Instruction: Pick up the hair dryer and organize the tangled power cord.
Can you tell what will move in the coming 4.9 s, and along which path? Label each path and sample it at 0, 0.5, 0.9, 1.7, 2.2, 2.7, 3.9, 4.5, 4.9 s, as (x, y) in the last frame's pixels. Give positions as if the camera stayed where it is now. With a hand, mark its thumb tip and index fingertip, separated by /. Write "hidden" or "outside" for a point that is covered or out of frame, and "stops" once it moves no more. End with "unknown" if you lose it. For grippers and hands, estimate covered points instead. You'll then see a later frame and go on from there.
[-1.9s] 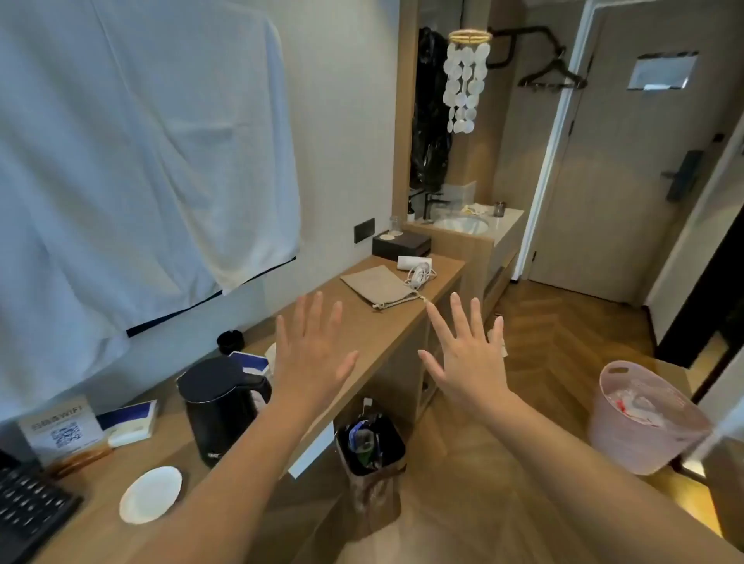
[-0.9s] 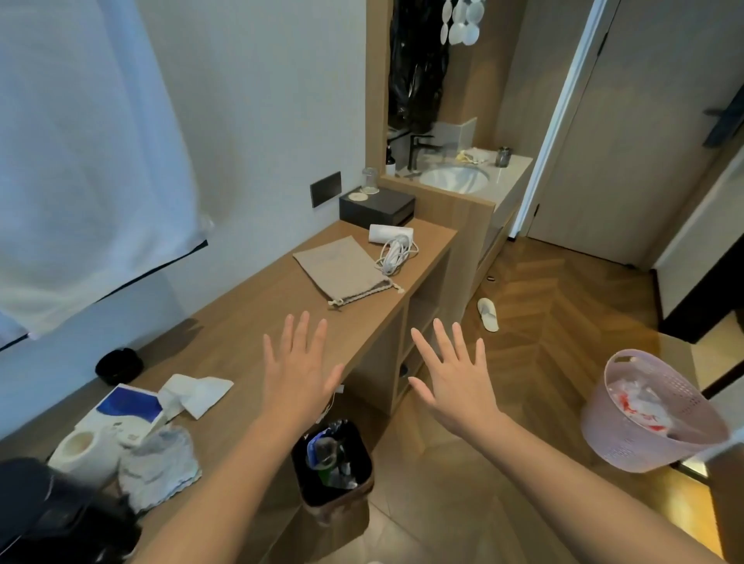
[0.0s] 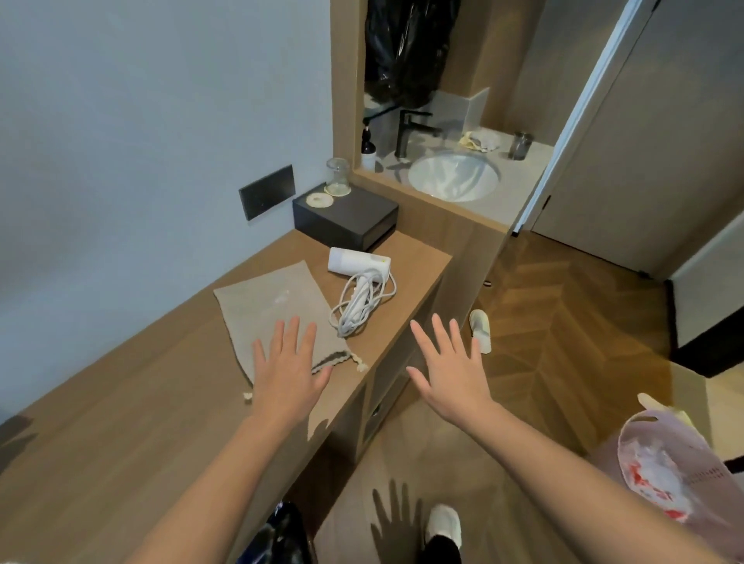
white hair dryer with power cord: (362, 272) (362, 272) (362, 272) (350, 281) (340, 233) (320, 190) (311, 143) (271, 135) (269, 145)
beige drawstring bag: (274, 314) (274, 314) (274, 314) (260, 322) (275, 325) stops
left hand: (332, 358)/(312, 318) (368, 315)/(341, 292) (366, 304)/(344, 291) (332, 323)/(336, 318) (284, 310)/(286, 298) (298, 250)/(272, 253) (295, 206)/(297, 210) (218, 211)/(228, 206) (227, 266)/(214, 266)
right hand: (408, 361)/(416, 317) (421, 294)/(412, 263) (387, 269)/(378, 244) (345, 278)/(356, 279) (343, 230)/(346, 217) (333, 190)/(336, 169) (311, 169)/(306, 169) (263, 167)/(260, 164) (258, 172)/(256, 170)

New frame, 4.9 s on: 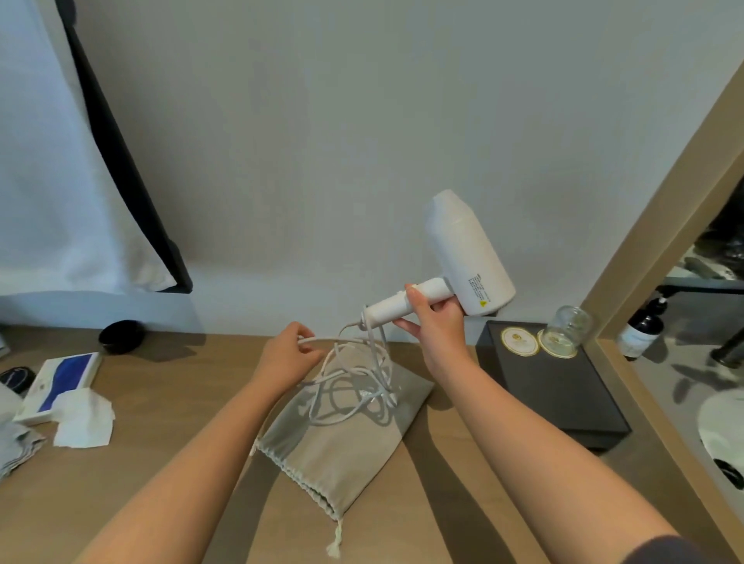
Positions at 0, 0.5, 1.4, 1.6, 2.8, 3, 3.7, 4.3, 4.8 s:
white hair dryer with power cord: (463, 265) (493, 274) (436, 277) (430, 278) (450, 267) (449, 269) (450, 270) (475, 291) (474, 324)
left hand: (319, 353)/(313, 345) (313, 281)/(321, 304) (345, 253)/(352, 262) (336, 261)/(344, 269) (351, 329)/(356, 328) (329, 303)/(336, 305) (319, 344)/(319, 352) (352, 382)/(356, 379) (323, 368)/(320, 384)
right hand: (409, 291)/(419, 285) (446, 303)/(457, 296) (398, 311)/(407, 298) (393, 314)/(406, 299) (414, 303)/(424, 290) (416, 308)/(425, 296) (411, 301)/(422, 294) (429, 315)/(446, 302) (428, 340)/(444, 333)

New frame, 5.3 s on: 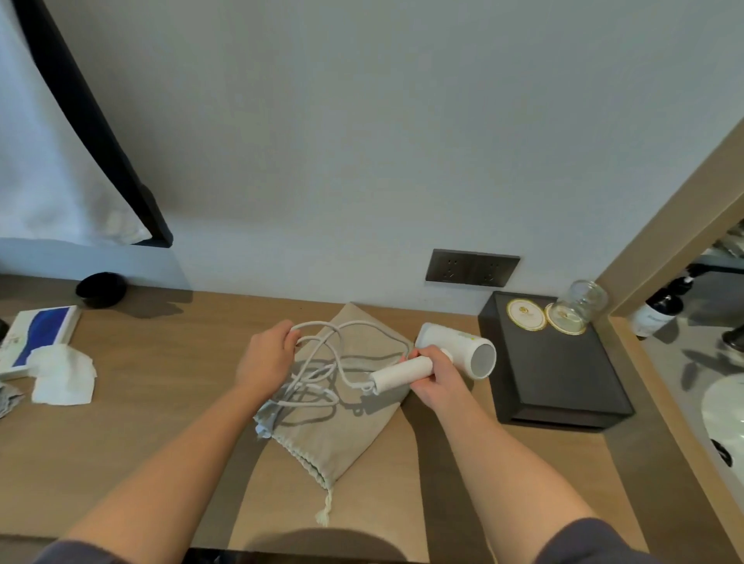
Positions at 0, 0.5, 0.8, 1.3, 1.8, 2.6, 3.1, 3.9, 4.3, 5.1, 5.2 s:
white hair dryer with power cord: (448, 354) (431, 352) (430, 356) (430, 366) (440, 366) (453, 359) (445, 351) (461, 353) (459, 351) (466, 356) (466, 355)
left hand: (294, 328)/(291, 350) (294, 341)/(294, 361) (293, 342)/(293, 364) (301, 344)/(294, 364) (315, 360)/(305, 379) (299, 326)/(279, 347) (284, 329)/(267, 355) (267, 326)/(266, 333) (291, 346)/(307, 336) (386, 397)/(389, 399) (393, 404)/(383, 416)
right hand: (411, 353)/(423, 349) (401, 365)/(411, 355) (401, 369)/(409, 358) (396, 374)/(399, 385) (413, 390)/(416, 409) (360, 352)/(358, 361) (381, 319)/(371, 323) (385, 324)/(384, 349) (384, 323)/(380, 346) (379, 347)/(373, 356) (380, 345)/(376, 355)

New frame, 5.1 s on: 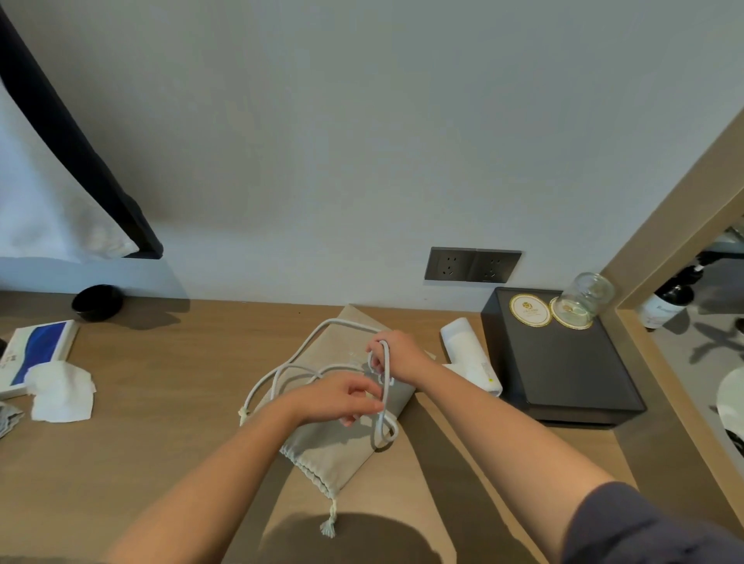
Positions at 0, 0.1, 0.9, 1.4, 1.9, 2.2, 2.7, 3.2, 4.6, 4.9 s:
white hair dryer with power cord: (467, 358) (468, 357) (467, 365) (467, 360) (448, 306) (409, 312) (373, 342) (390, 295) (376, 339) (371, 327)
left hand: (386, 405)/(389, 406) (393, 412)/(384, 424) (349, 349)/(324, 368) (349, 348)/(322, 367) (355, 330)/(341, 337) (358, 315)/(344, 314) (360, 279)/(335, 282) (344, 321)/(347, 322) (336, 273)/(325, 291) (338, 277)/(328, 305)
right hand: (378, 352)/(372, 361) (379, 349)/(376, 359) (429, 394)/(426, 397) (425, 374)/(434, 381) (444, 338)/(445, 339) (407, 359)/(420, 341) (401, 398)/(400, 360) (409, 351)/(405, 337) (414, 373)/(411, 359) (411, 367)/(404, 362)

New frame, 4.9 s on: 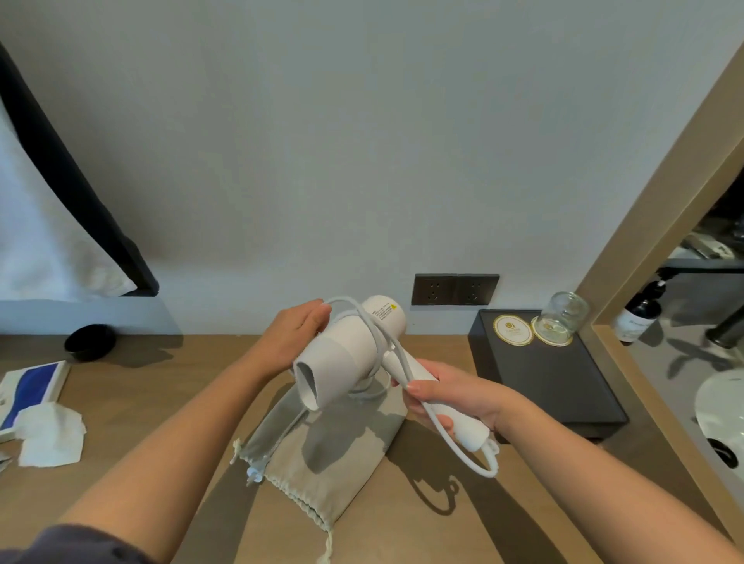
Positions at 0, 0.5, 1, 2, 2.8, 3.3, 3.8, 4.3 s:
white hair dryer with power cord: (359, 351) (377, 292) (384, 312) (372, 355) (380, 290) (385, 316) (363, 349) (355, 323)
left hand: (327, 306)/(318, 332) (330, 324)/(342, 340) (360, 360)/(347, 373) (325, 286)/(317, 300) (352, 332)/(358, 337) (369, 353)/(351, 356) (334, 308)/(313, 315) (321, 303)/(315, 313)
right hand: (397, 387)/(392, 384) (397, 335)/(389, 344) (392, 349)/(405, 345) (408, 385)/(405, 373) (393, 330)/(389, 336) (393, 354)/(405, 344) (397, 383)/(399, 363) (389, 366)/(381, 357)

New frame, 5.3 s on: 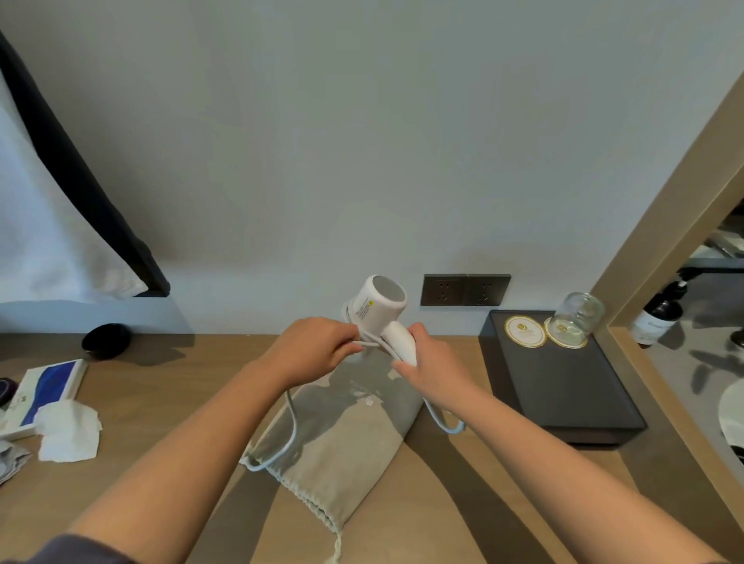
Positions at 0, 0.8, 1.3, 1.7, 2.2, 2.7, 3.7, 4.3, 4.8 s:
white hair dryer with power cord: (378, 312) (359, 331) (366, 290) (374, 285) (391, 291) (386, 329) (360, 356) (361, 347) (352, 362)
left hand: (361, 339)/(350, 345) (321, 292)/(319, 311) (330, 309)/(327, 327) (341, 314)/(346, 326) (367, 351)/(353, 357) (367, 364)/(353, 367) (332, 320)/(339, 322) (350, 314)/(359, 316) (359, 340)/(348, 342)
right hand: (393, 361)/(407, 341) (391, 378)/(388, 351) (387, 345)/(380, 340) (392, 332)/(382, 334) (398, 333)/(395, 333) (399, 376)/(407, 361) (399, 396)/(399, 377) (397, 375)/(396, 381) (385, 392)/(396, 368)

